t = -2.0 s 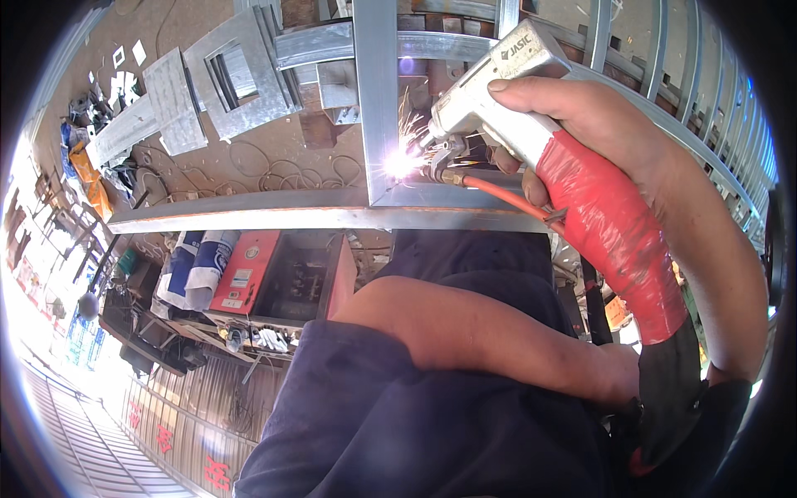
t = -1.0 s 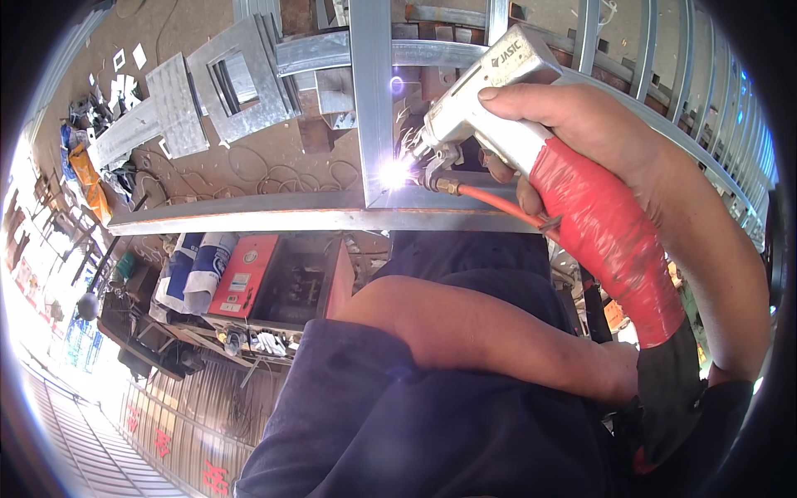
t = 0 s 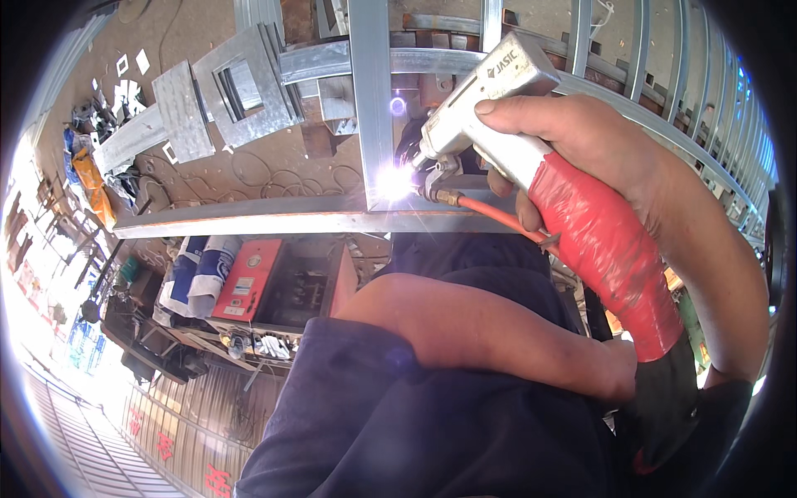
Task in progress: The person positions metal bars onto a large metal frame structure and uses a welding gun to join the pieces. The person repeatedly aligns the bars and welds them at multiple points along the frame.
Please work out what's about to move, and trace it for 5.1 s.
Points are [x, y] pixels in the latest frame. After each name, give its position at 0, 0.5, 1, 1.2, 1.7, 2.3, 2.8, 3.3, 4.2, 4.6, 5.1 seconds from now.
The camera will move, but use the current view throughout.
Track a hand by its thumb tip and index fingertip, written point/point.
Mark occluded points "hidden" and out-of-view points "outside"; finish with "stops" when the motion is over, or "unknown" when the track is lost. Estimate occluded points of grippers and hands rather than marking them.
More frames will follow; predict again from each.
welding gun with red-taped handle: [536, 162] [586, 122] [586, 343] [575, 397] [429, 383] [370, 317] [365, 352] outside [267, 479] [290, 467] [288, 387]
black sleeved welding gun cable: [654, 448] [637, 435] [621, 318] [606, 272] [503, 303] [449, 309] [490, 261] [394, 276] [285, 311] [287, 290] [389, 302]
left hand: [616, 394]/[620, 389] [589, 375]/[595, 373] [493, 362]/[504, 346] [472, 355]/[476, 338] [382, 349]/[400, 334] [357, 351]/[378, 330] [311, 339]/[342, 323] [349, 290]/[360, 289] [232, 311]/[235, 309] [241, 296]/[250, 298] [284, 302]/[308, 289]
right hand: [481, 103]/[478, 152] [599, 89]/[573, 151] [543, 394]/[627, 278] [522, 414]/[622, 374] [395, 378]/[455, 381] [345, 320]/[390, 306] [324, 347]/[376, 341] outside [264, 491]/[286, 484] [290, 478]/[305, 463] [262, 378]/[312, 391]

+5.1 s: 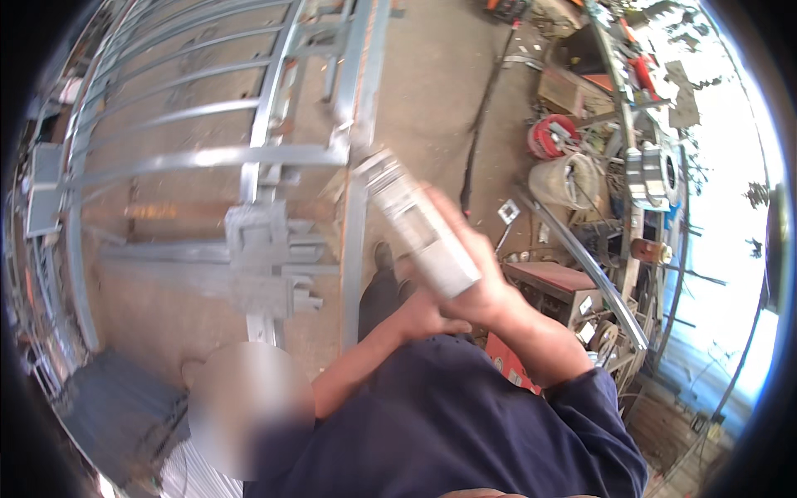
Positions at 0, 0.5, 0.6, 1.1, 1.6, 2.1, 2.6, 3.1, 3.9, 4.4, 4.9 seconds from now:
welding gun with red-taped handle: [423, 234] [391, 153] [417, 112] [457, 76] outside outside outside outside outside outside outside
black sleeved welding gun cable: [470, 174] [454, 118] [484, 74] [521, 52] [540, 4] outside outside outside outside outside outside
grey sleeved hose bundle: hidden hidden hidden hidden hidden [506, 9] [506, 9] [506, 9] [493, 0] outside outside
left hand: [461, 289]/[451, 257] [411, 203]/[403, 183] [445, 187]/[435, 164] [454, 109]/[437, 101] [506, 0]/[492, 1] outside outside outside outside outside outside
right hand: [410, 266]/[421, 198] [408, 193]/[407, 92] [471, 153]/[475, 96] [557, 86]/[556, 85] [562, 30]/[561, 35] outside outside outside outside/[497, 4] outside outside

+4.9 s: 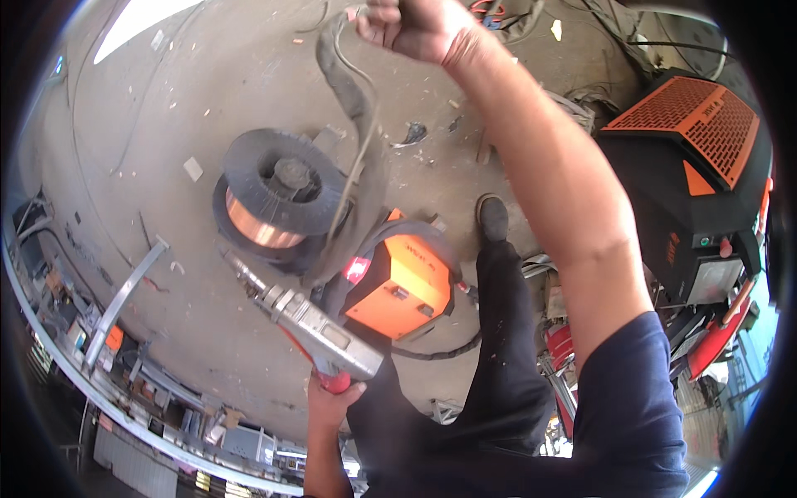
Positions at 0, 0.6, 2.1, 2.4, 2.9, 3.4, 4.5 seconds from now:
welding gun with red-taped handle: [324, 336] [338, 354] [315, 368] [316, 379] [351, 378] [355, 377] [356, 385]
black sleeved welding gun cable: [436, 354] [424, 346] [412, 382] [394, 389] [302, 403] stops
grey sleeved hose bundle: [355, 100] [370, 169] [413, 236] [415, 225] [425, 210] [457, 179] [502, 145]
left hand: [362, 386]/[335, 359] [368, 398]/[343, 372] [350, 422]/[330, 400] [348, 429]/[330, 406] [365, 431]/[354, 409] [368, 430]/[357, 409] [372, 433]/[360, 417]
right hand: outside [370, 140]/[362, 154] [597, 226]/[590, 229] [419, 243]/[413, 226] [336, 267]/[324, 252] [336, 255]/[328, 247] [339, 305]/[356, 287]

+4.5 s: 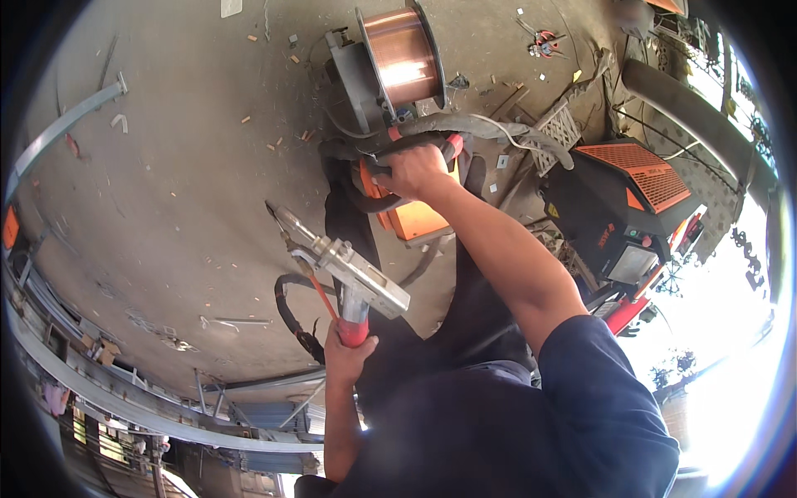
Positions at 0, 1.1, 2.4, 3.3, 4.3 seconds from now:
welding gun with red-taped handle: [357, 281] [370, 343] [413, 464] [371, 496] [335, 481]
black sleeved welding gun cable: [284, 305] [341, 381] [386, 453] [372, 465] [356, 478]
left hand: [374, 339]/[353, 322] [403, 387]/[378, 372] [430, 445]/[400, 445] [393, 470]/[381, 470] [340, 450]/[336, 448]
right hand: [379, 183]/[394, 173] [469, 256]/[469, 238] [419, 474]/[407, 476] outside/[382, 495] [340, 483]/[335, 477]

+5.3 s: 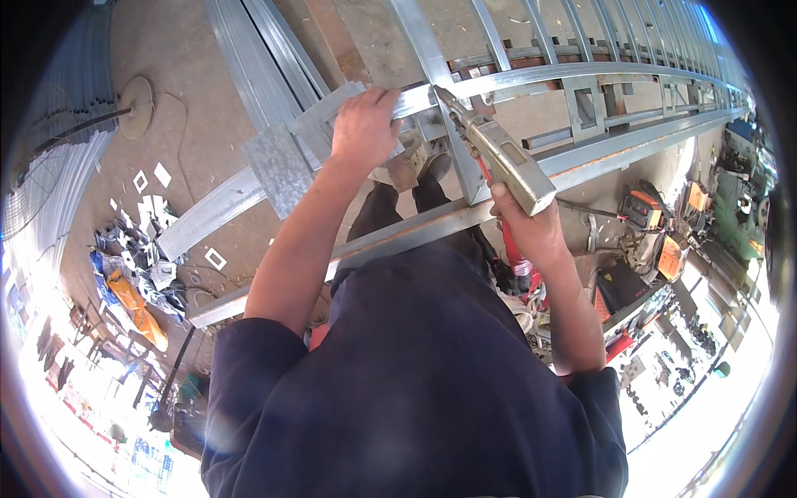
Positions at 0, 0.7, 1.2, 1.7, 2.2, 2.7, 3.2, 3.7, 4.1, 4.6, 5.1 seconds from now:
welding gun with red-taped handle: [508, 168] [500, 172] [497, 171] [497, 173] [499, 179] [500, 185] [502, 193] [513, 206] [593, 204] hidden outside
black sleeved welding gun cable: [501, 271] hidden hidden hidden hidden hidden hidden hidden [497, 253] [522, 198] [465, 94]
left hand: [398, 123]/[396, 92] [400, 125]/[398, 95] [400, 124]/[399, 95] [400, 124]/[399, 96] [400, 124]/[399, 97] [399, 125]/[399, 98] [399, 124]/[399, 96] [399, 124]/[398, 95] [399, 126]/[387, 90] [406, 119]/[386, 103] [409, 118]/[387, 106]
right hand: [493, 185]/[499, 177] [481, 195]/[499, 163] [479, 193]/[502, 156] [480, 193]/[501, 163] [482, 200]/[497, 183] [482, 206]/[499, 183] [483, 214]/[504, 184] [494, 227]/[511, 198] [568, 245]/[569, 205] unknown

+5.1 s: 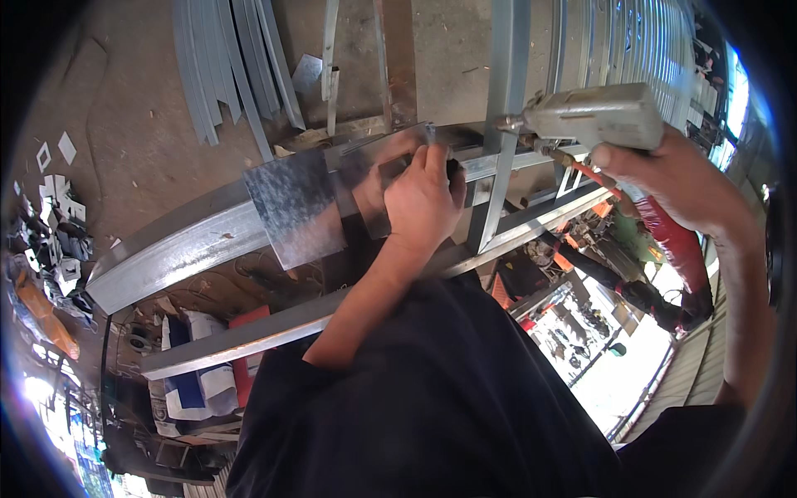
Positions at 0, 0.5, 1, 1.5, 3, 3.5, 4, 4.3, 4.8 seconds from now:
welding gun with red-taped handle: [604, 131] [564, 119] [553, 115] [557, 118] [584, 138] [593, 148] [640, 175] [609, 281] [531, 304]
black sleeved welding gun cable: [616, 284] [599, 265] [593, 266] [591, 265] [589, 266] [594, 270] [587, 295] [540, 324] [504, 289]
left hand: [459, 173]/[443, 154] [466, 178]/[450, 156] [469, 178]/[454, 156] [469, 180]/[457, 157] [468, 178]/[457, 164] [466, 179]/[455, 163] [462, 172]/[444, 158] [451, 166]/[432, 152] [451, 204]/[442, 190]
right hand: [595, 158]/[599, 151] [546, 142]/[559, 148] [534, 138]/[544, 136] [530, 143]/[549, 138] [558, 159]/[573, 150] [572, 169]/[580, 158] [624, 211]/[623, 182] [587, 306]/[585, 286] [522, 317]/[517, 306]

